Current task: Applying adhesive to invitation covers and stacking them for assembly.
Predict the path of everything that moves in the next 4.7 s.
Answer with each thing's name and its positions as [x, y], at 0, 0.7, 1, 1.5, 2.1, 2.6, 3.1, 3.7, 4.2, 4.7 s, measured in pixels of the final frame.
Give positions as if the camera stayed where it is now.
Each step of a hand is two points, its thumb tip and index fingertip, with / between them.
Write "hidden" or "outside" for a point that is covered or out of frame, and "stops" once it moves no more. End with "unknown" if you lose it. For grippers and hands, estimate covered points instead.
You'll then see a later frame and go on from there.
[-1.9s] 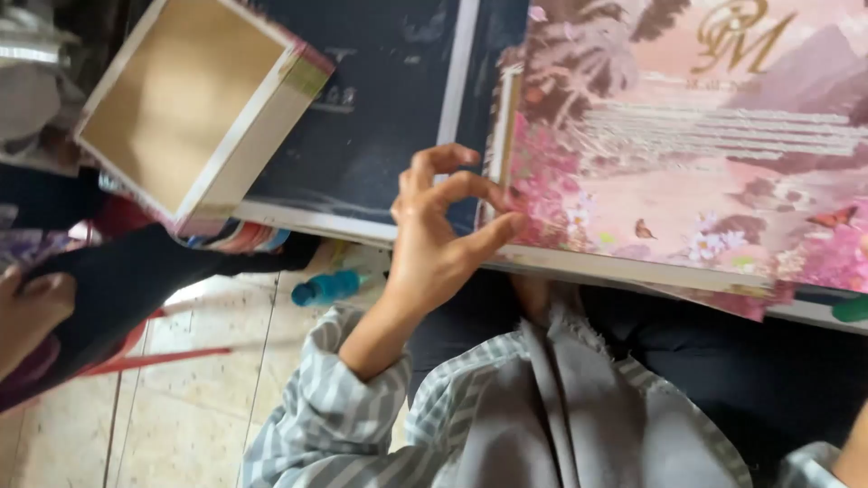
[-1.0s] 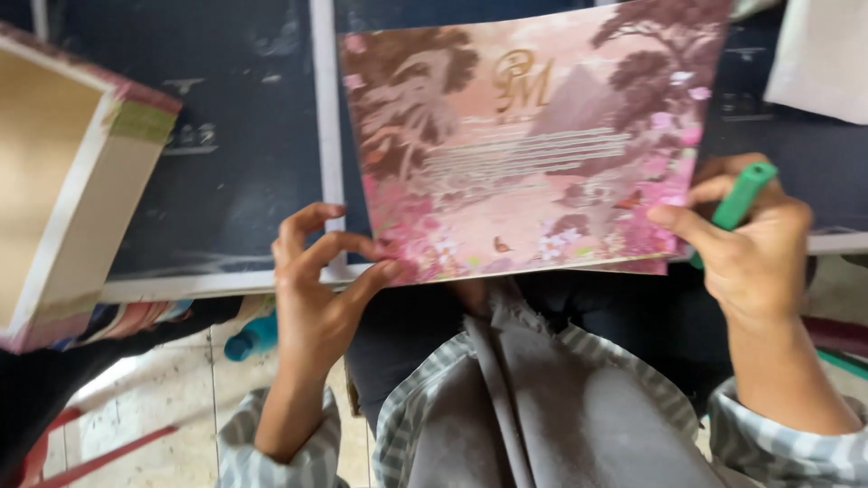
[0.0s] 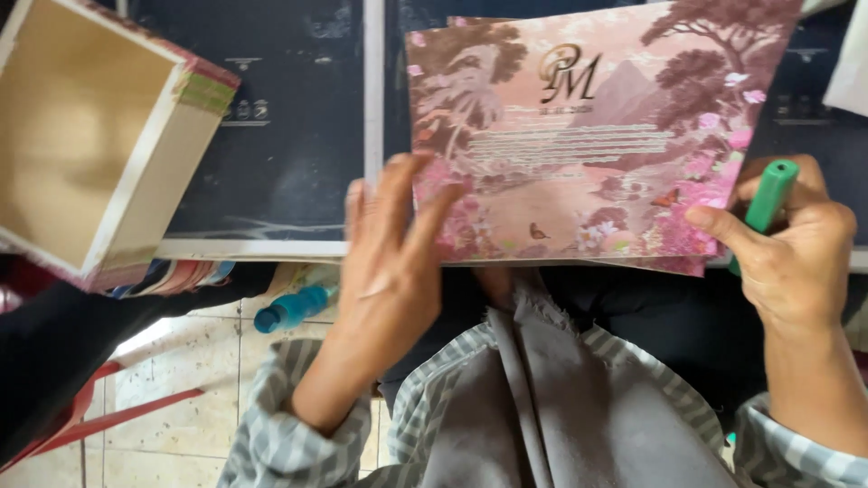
green plastic smoothing stick: [766, 201] [770, 198] [774, 198] [750, 194] [811, 189] [681, 179] [598, 232] [488, 166] outside outside
pink printed sheet with white back: hidden hidden hidden hidden hidden hidden [121, 139] [121, 139] [121, 139] [98, 138]
left hand: [395, 250]/[458, 186] [572, 191]/[538, 93] [570, 153]/[524, 58] [558, 157]/[519, 60] [656, 283]/[673, 247] [626, 288]/[666, 256] [547, 274]/[550, 257] [539, 269]/[546, 257] [481, 267]/[457, 240] [231, 145]/[180, 162]
right hand: [690, 206]/[733, 209] [712, 199]/[742, 209] [715, 200]/[752, 204] [691, 210]/[746, 172] [823, 199]/[818, 155] [648, 193]/[620, 183] [572, 235]/[529, 226] [445, 169]/[396, 157] outside outside

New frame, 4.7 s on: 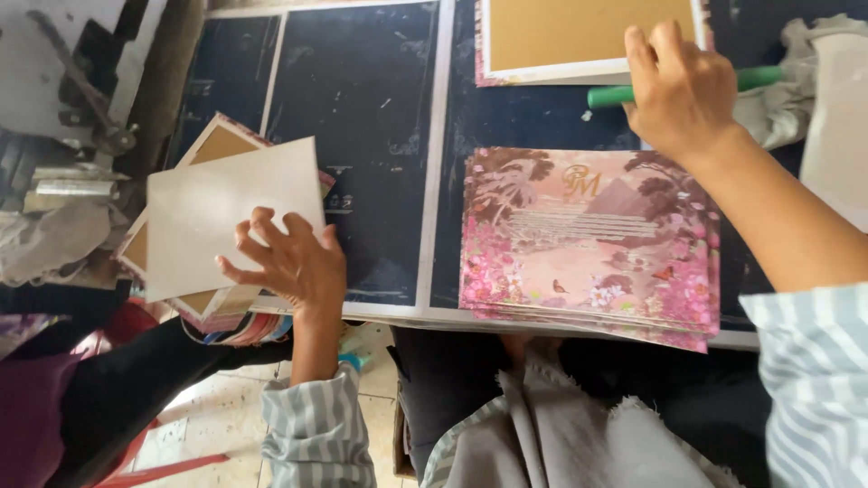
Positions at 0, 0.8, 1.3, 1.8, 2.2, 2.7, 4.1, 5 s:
green plastic smoothing stick: [678, 88] [727, 258] [746, 358] [743, 362] [772, 300] [751, 302] [794, 261] [635, 179]
pink printed sheet with white back: [233, 217] [460, 150] [609, 223] [601, 240] [588, 237] [600, 242] [577, 242] [576, 243]
brown cover board with white border: [590, 30] [576, 233] hidden hidden hidden hidden hidden hidden
left hand: [327, 225]/[294, 235] [362, 202]/[356, 227] [470, 257]/[465, 268] [469, 266]/[466, 270] [472, 265]/[463, 271] [541, 301]/[553, 250] [629, 312]/[635, 246] [617, 358]/[639, 341]
right hand: [642, 89]/[635, 35] [657, 260]/[663, 225] [743, 301]/[745, 311] [729, 321]/[731, 323] [703, 311]/[723, 307] [699, 311]/[720, 312] [791, 286]/[793, 259] [663, 195]/[647, 183]

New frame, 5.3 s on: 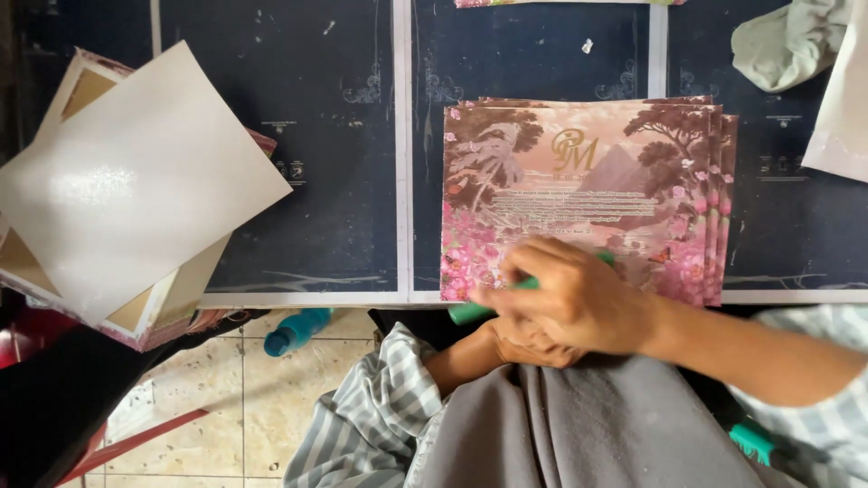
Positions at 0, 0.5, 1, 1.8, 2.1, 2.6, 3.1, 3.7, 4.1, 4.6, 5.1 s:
green plastic smoothing stick: [522, 289] [747, 107] outside outside outside outside outside outside outside outside outside
stack of pink invitation covers: [586, 203] [586, 203] [575, 213] [564, 207] [614, 221] [671, 236] [683, 216] [646, 233] [772, 201] [807, 210] [845, 205]
glue-smeared white sheet: [841, 108] [841, 108] [841, 108] [841, 108] [841, 108] [841, 108] [841, 108] [841, 108] [841, 108] outside outside
left hand: [587, 327]/[619, 317] [499, 261]/[494, 225] [454, 189]/[439, 166] [414, 208]/[415, 194] [438, 200]/[445, 180] [402, 186]/[403, 174] [413, 167]/[416, 162] [563, 266]/[510, 146] [600, 305]/[551, 127] [627, 297]/[570, 142] [636, 317]/[580, 124]
right hand: [501, 301]/[490, 299] [749, 65]/[772, 68] [673, 203]/[698, 198] [749, 175]/[670, 195] [784, 242]/[745, 243] outside outside [739, 234]/[722, 188] outside outside outside

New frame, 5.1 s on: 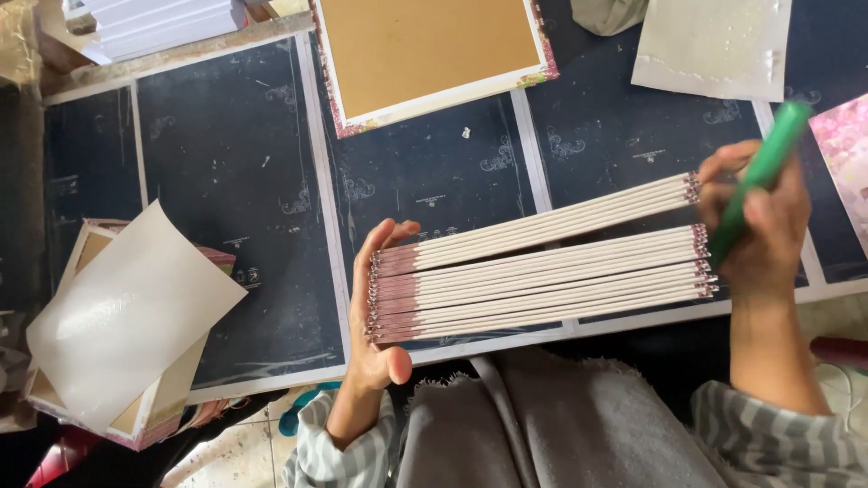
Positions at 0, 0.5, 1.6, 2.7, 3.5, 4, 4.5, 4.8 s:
green plastic smoothing stick: [757, 183] [737, 219] outside [715, 251] [711, 258] stops
stack of pink invitation covers: [540, 264] [524, 260] outside outside stops
stack of brown cover boards: hidden hidden hidden hidden outside outside [726, 292] [427, 391]
left hand: [398, 375]/[391, 227] [457, 330]/[421, 228] outside [703, 284]/[717, 217] [681, 289]/[692, 218] [704, 297]/[713, 220] [702, 392]/[660, 292] [415, 429]/[398, 348]
right hand: [749, 195]/[731, 157] [649, 301]/[687, 187] outside outside outside unknown

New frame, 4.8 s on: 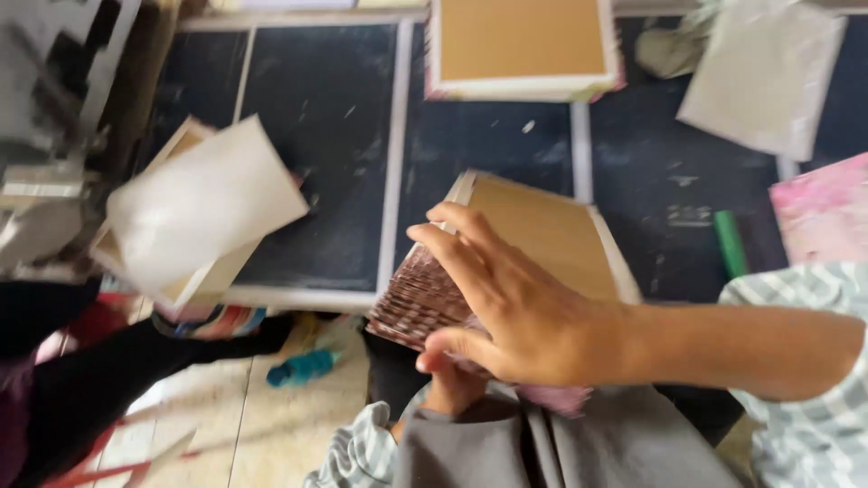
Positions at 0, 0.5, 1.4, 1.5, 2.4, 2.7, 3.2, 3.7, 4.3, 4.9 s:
pink printed sheet with white back: [206, 206] [206, 206] [206, 206] [206, 206] [206, 206] [185, 211] [226, 189] [273, 164] [547, 236] [560, 273]
stack of brown cover boards: [502, 278] [457, 275] [534, 228] [544, 214] [547, 67] [547, 67] [547, 67] [597, 93] [546, 84] [546, 84]
brown cover board with white border: hidden hidden hidden hidden [552, 50] [552, 182] [551, 260] [550, 282] [550, 282] hidden
left hand: [476, 317]/[462, 263] [365, 291]/[332, 259] [451, 229]/[410, 181] [456, 207]/[414, 161] [351, 110]/[302, 92] [253, 143]/[254, 143] [218, 124]/[209, 129] [151, 126]/[137, 156] [427, 229]/[415, 225] [459, 261]/[459, 212]
right hand: [434, 335]/[422, 233] [547, 177]/[525, 183] [638, 234]/[634, 218] [658, 204]/[650, 228] [595, 90]/[582, 80] [609, 242]/[589, 225] [560, 335]/[576, 298] [649, 123]/[690, 90] unknown

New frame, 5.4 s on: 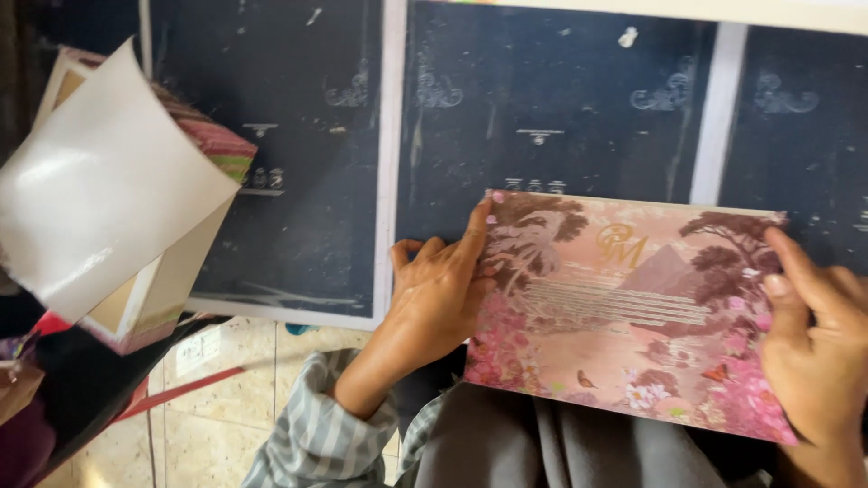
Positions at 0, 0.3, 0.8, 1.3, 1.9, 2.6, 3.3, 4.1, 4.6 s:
green plastic smoothing stick: outside outside outside outside outside [732, 362] [616, 167] [721, 147] hidden
pink printed sheet with white back: [631, 312] [624, 307] [625, 305] [624, 289] [592, 250] stops
pink printed sheet with white back: [106, 183] [106, 183] [106, 183] [106, 183] [106, 183] [106, 183] [106, 183] [106, 183] [88, 208]
left hand: [476, 281]/[484, 203] [483, 280]/[483, 204] [486, 281]/[482, 205] [477, 348]/[472, 291] [580, 333]/[587, 253] [643, 397]/[667, 372] [618, 392]/[648, 372] [607, 417]/[628, 395] [217, 63]/[137, 35]
right hand: [784, 279]/[776, 235] [788, 280]/[780, 239] [789, 285]/[780, 236] [730, 369]/[743, 296] [696, 326]/[713, 275] [753, 352]/[729, 336] [630, 182]/[628, 177] [717, 192]/[718, 197] unknown

